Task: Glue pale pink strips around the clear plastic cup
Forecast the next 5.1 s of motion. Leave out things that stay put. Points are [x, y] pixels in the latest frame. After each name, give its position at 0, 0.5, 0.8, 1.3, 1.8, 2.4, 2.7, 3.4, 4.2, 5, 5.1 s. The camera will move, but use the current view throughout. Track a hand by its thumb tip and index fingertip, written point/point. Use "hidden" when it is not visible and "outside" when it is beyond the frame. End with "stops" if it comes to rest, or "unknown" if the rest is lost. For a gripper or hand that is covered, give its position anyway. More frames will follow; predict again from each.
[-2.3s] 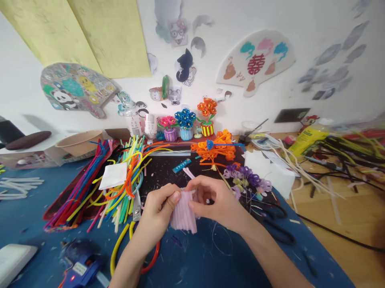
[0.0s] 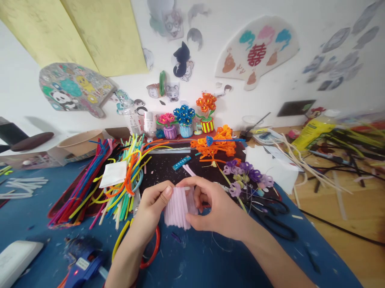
clear plastic cup covered with pale pink strips: [180, 207] [181, 208] [184, 212] [184, 211] [184, 211] [188, 186] [189, 189] [189, 182] [191, 185] stops
left hand: [175, 187]/[171, 205] [177, 187]/[172, 206] [181, 191]/[175, 210] [180, 189]/[174, 208] [179, 190]/[172, 209] [172, 190]/[178, 189] [168, 186]/[175, 182] [190, 191]/[176, 175] [192, 193]/[177, 175] [187, 196]/[193, 194] [187, 196]/[194, 195]
right hand: [187, 222]/[177, 190] [182, 209]/[178, 191] [182, 203]/[184, 196] [184, 196]/[182, 194] [184, 195]/[181, 194] [179, 218]/[187, 166] [189, 205]/[182, 171] [187, 192]/[188, 167] [201, 194]/[190, 169] [193, 194]/[189, 171] [195, 194]/[189, 171]

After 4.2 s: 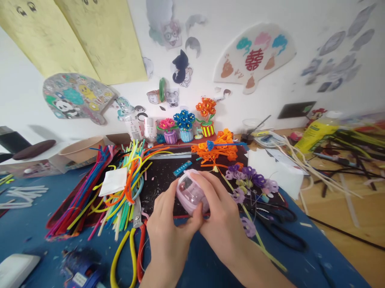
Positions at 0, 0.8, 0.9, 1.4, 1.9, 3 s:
clear plastic cup covered with pale pink strips: [192, 193] [195, 193] [195, 192] [195, 190] [191, 194] [180, 199]
left hand: [194, 201]/[178, 183] [189, 205]/[195, 202] [189, 204]/[196, 203] [191, 200]/[176, 180] [196, 204]/[184, 177] [169, 194]/[172, 187]
right hand: [203, 202]/[191, 176] [195, 202]/[190, 178] [197, 201]/[191, 177] [202, 202]/[191, 176] [193, 201]/[187, 177] [181, 216]/[183, 181]

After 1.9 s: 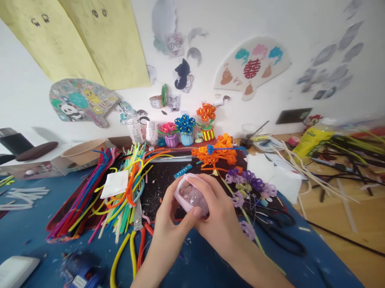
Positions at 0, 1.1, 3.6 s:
clear plastic cup covered with pale pink strips: [192, 197] [181, 201] [179, 195]
left hand: [197, 206]/[185, 180] [171, 196]/[173, 190] unknown
right hand: [193, 203]/[188, 180] [183, 217]/[184, 184] [198, 199]/[196, 190]

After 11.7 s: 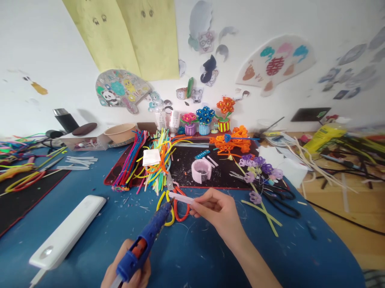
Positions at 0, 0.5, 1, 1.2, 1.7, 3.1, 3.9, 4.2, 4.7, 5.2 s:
clear plastic cup covered with pale pink strips: [202, 170] [202, 170] [202, 170] [202, 170] [201, 169] [211, 173] [213, 177] [216, 178] [225, 200] [223, 203]
pale pink strip: [183, 198] [192, 195] [220, 187] [222, 186] [230, 182] [223, 181] [224, 184] hidden hidden hidden
right hand: [192, 205]/[198, 206] [203, 200]/[207, 203] [229, 192]/[233, 195] [232, 191]/[235, 195] [240, 187]/[242, 192] [228, 181]/[232, 185] [228, 183]/[235, 185] [243, 180]/[244, 181] [237, 192]/[230, 178] [233, 196]/[225, 181]

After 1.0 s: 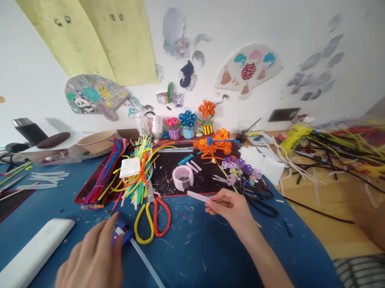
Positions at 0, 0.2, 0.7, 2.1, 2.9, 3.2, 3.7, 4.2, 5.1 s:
clear plastic cup covered with pale pink strips: [183, 178] [183, 178] [183, 177] [188, 184] [188, 189] [192, 191] [197, 217] [196, 220] [196, 183]
pale pink strip: [199, 197] [200, 196] [208, 191] [198, 193] [198, 197] hidden hidden hidden hidden
left hand: [127, 228]/[129, 206] [157, 189]/[174, 172] [174, 183]/[176, 183] [173, 202]/[183, 193] [179, 213]/[189, 204] [180, 208]/[186, 204] [183, 208]/[179, 220] [180, 201]/[178, 217] [185, 177]/[184, 162]
right hand: [207, 202]/[212, 204] [210, 201]/[214, 204] [217, 197]/[220, 200] [202, 193]/[208, 196] [201, 196]/[211, 196] [214, 192]/[219, 190] [206, 208]/[198, 193] [202, 213]/[194, 196] [196, 193]/[192, 167]

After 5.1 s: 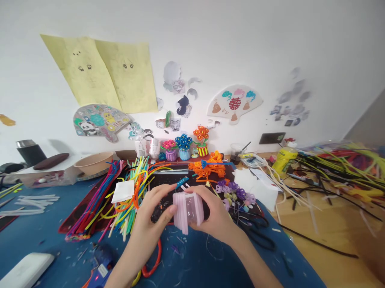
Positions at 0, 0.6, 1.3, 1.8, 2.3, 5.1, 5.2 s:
clear plastic cup covered with pale pink strips: [188, 210] [193, 211] [193, 216] [195, 213] [195, 213] [177, 215] [177, 215]
left hand: [177, 205]/[177, 189] [197, 225]/[189, 193] [190, 224]/[191, 198] [191, 226]/[193, 201] [197, 251]/[207, 235] unknown
right hand: [188, 222]/[185, 194] [190, 223]/[189, 193] [194, 230]/[188, 199] [195, 228]/[190, 200] [197, 228]/[194, 200] [182, 192]/[184, 186] [184, 192]/[185, 188]

